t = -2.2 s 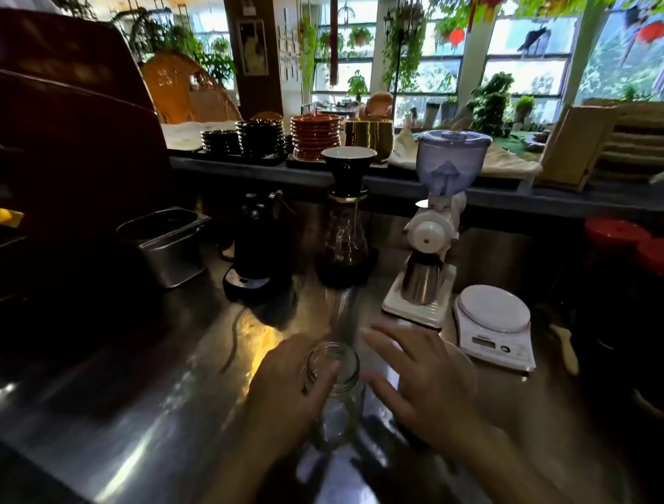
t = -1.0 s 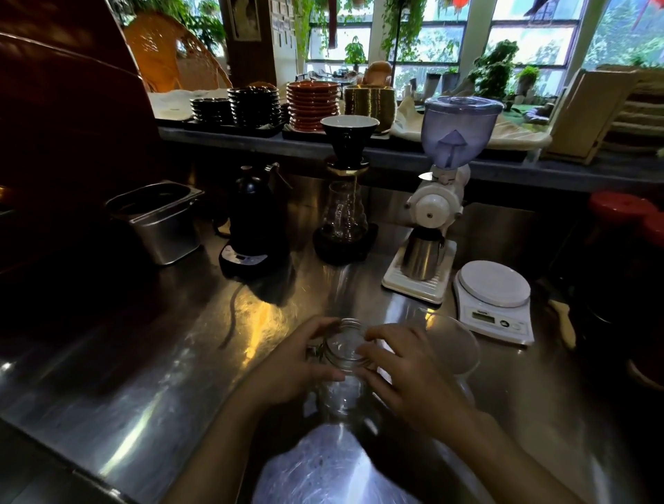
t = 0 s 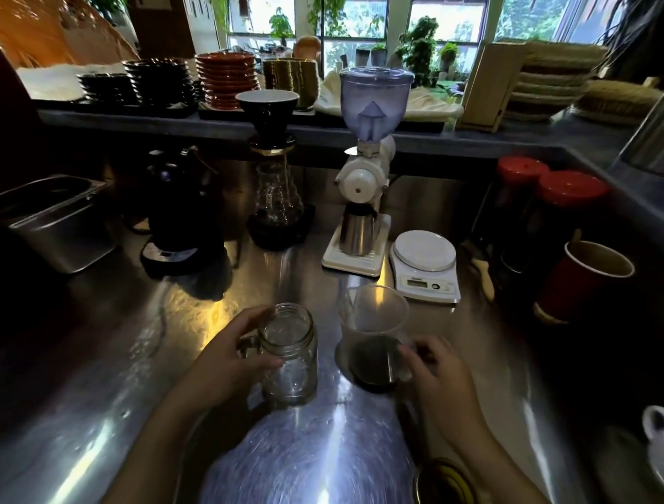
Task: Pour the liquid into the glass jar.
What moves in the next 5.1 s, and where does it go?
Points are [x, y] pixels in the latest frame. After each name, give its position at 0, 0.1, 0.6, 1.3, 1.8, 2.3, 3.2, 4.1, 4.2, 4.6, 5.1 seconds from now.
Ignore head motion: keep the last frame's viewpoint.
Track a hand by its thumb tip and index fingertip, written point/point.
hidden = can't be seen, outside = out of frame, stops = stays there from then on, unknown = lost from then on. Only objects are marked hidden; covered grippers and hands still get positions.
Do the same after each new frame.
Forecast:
glass jar with handle: [288, 353] [284, 345] [288, 350] [333, 354] [342, 350] [342, 350] [343, 348] [342, 352] stops
clear plastic measuring jug: [375, 338] [374, 336] [387, 315] [349, 279] [358, 278] [350, 284] [332, 286] [321, 276] stops
left hand: [280, 363]/[281, 307] [274, 359]/[273, 303] [301, 376]/[281, 306] [346, 377]/[327, 313] [360, 374]/[336, 310] stops
right hand: [401, 344]/[403, 351] [404, 324]/[398, 329] [426, 267]/[421, 275] [370, 230]/[377, 238] [361, 235]/[385, 240] [348, 249]/[377, 249] [329, 266]/[353, 264] [321, 281]/[343, 279] [322, 282]/[342, 279] [323, 287]/[340, 283] [323, 294]/[341, 291]

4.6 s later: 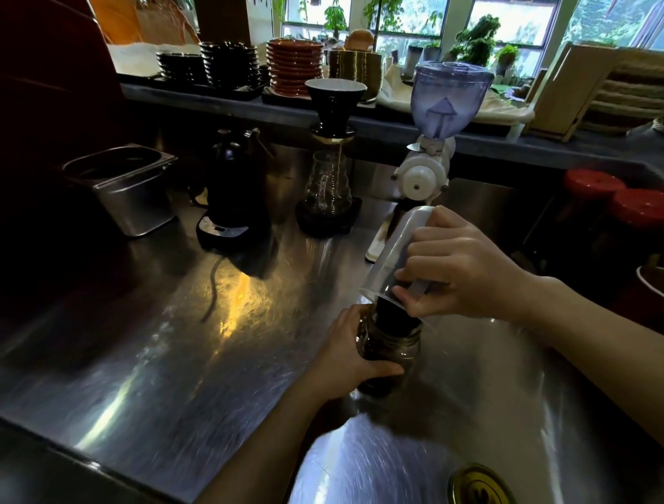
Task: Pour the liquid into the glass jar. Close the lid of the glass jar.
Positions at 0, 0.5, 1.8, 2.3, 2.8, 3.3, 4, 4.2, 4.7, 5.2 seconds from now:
glass jar with handle: [389, 349] [388, 350] [388, 351] [389, 347] [388, 354] [390, 382] [398, 393] [397, 392] [393, 390] [388, 391]
clear plastic measuring jug: [407, 264] [405, 265] [425, 274] [455, 289] [480, 336] stops
gold metal jar lid: [481, 489] [481, 489] [481, 489] [481, 489] [481, 489] [481, 489] [490, 503] [497, 489] [456, 367] [416, 368]
left hand: [401, 368]/[379, 305] [405, 368]/[385, 305] [410, 370]/[389, 309] [401, 371]/[386, 309] [395, 382]/[385, 318] [387, 420]/[390, 348] [389, 435]/[398, 368] [391, 435]/[399, 365] [397, 434]/[393, 355] [403, 437]/[398, 356]
right hand: [391, 279]/[404, 278] [389, 286]/[404, 286] [405, 306]/[420, 307] [464, 275]/[467, 279] [520, 323]/[502, 339] [521, 348]/[505, 350] outside/[471, 468] outside/[478, 463] [425, 394]/[446, 341] [396, 399]/[403, 345]

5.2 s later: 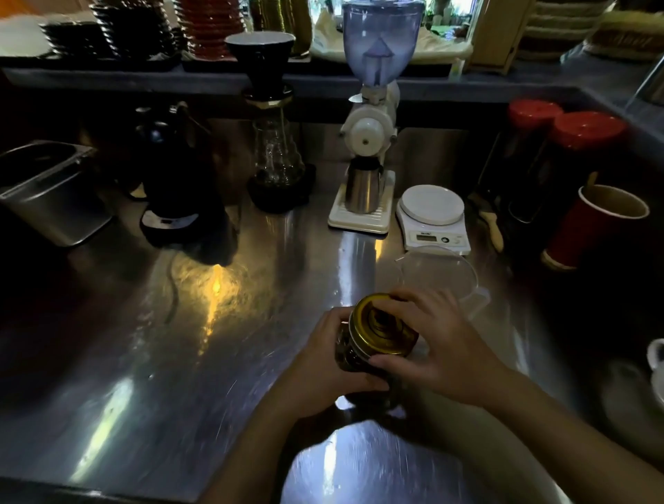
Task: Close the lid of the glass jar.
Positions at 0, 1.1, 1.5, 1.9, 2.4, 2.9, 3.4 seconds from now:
glass jar with handle: [365, 351] [366, 357] [367, 354] [364, 354] [363, 356] [363, 359] [366, 367]
gold metal jar lid: [384, 325] [377, 333] [379, 328] [377, 330] [377, 332] stops
left hand: [385, 391]/[370, 316] [387, 385]/[371, 312] [390, 387]/[373, 313] [390, 385]/[372, 311] [383, 387]/[372, 307] [395, 390]/[370, 321] [411, 393]/[372, 324]
right hand: [371, 358]/[372, 305] [367, 372]/[351, 305] [363, 350]/[363, 283] [363, 364]/[363, 298] [361, 363]/[350, 305] [354, 364]/[362, 315] [351, 357]/[368, 315]

